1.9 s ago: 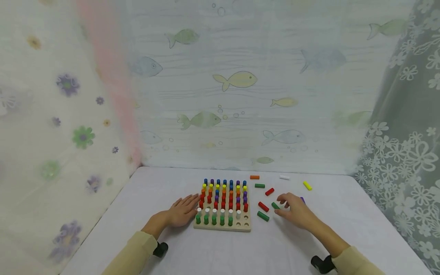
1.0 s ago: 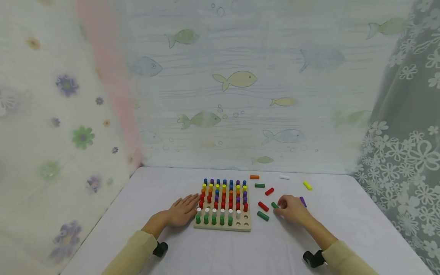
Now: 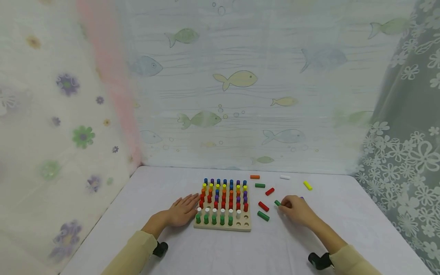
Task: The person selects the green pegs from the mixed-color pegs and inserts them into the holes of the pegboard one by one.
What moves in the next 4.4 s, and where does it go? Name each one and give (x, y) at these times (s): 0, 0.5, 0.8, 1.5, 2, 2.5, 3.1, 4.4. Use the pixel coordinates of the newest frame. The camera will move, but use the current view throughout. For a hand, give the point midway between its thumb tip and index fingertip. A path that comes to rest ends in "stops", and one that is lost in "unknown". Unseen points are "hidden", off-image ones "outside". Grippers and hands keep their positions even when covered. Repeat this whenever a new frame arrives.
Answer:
green wooden peg: (279, 204) (276, 202) (273, 202) (263, 207) (257, 210) (253, 213) (247, 218) (243, 223)
right hand: (277, 207) (274, 205) (271, 204) (261, 208) (253, 211) (249, 213) (243, 217) (238, 223)

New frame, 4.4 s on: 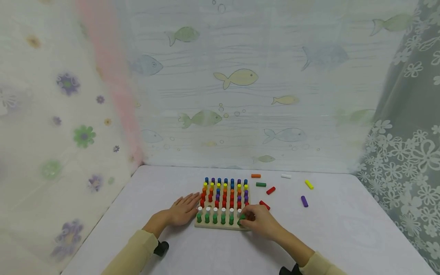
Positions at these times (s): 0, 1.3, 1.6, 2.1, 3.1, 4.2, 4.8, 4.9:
right hand: (237, 220) (246, 228) (255, 223) (270, 207) (265, 185) (261, 190) (260, 185) (261, 185)

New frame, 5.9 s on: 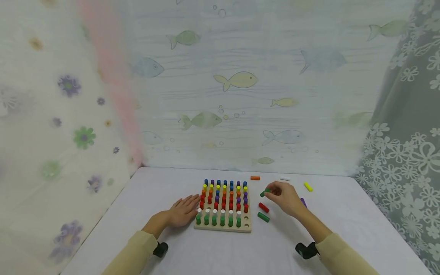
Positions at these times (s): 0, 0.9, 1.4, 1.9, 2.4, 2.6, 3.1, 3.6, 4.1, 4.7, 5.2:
green wooden peg: (265, 192) (260, 204) (257, 214) (254, 220) (250, 222) stops
right hand: (263, 193) (259, 205) (255, 214) (252, 219) (248, 221) (247, 221) (243, 224) (243, 225) (254, 221) (263, 220) (263, 220)

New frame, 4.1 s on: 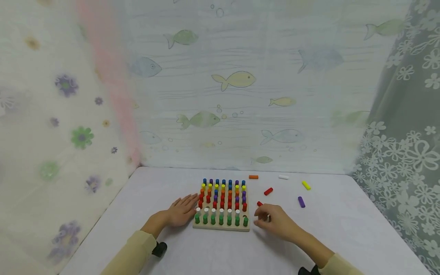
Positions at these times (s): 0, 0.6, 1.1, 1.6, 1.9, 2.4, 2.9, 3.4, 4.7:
green wooden peg: (262, 216) (262, 216) (262, 216) (262, 217) (264, 214) (262, 212) (254, 212) (250, 213) (249, 216)
right hand: (252, 219) (261, 218) (261, 218) (262, 219) (264, 218) (261, 212) (252, 211) (249, 212) (244, 219)

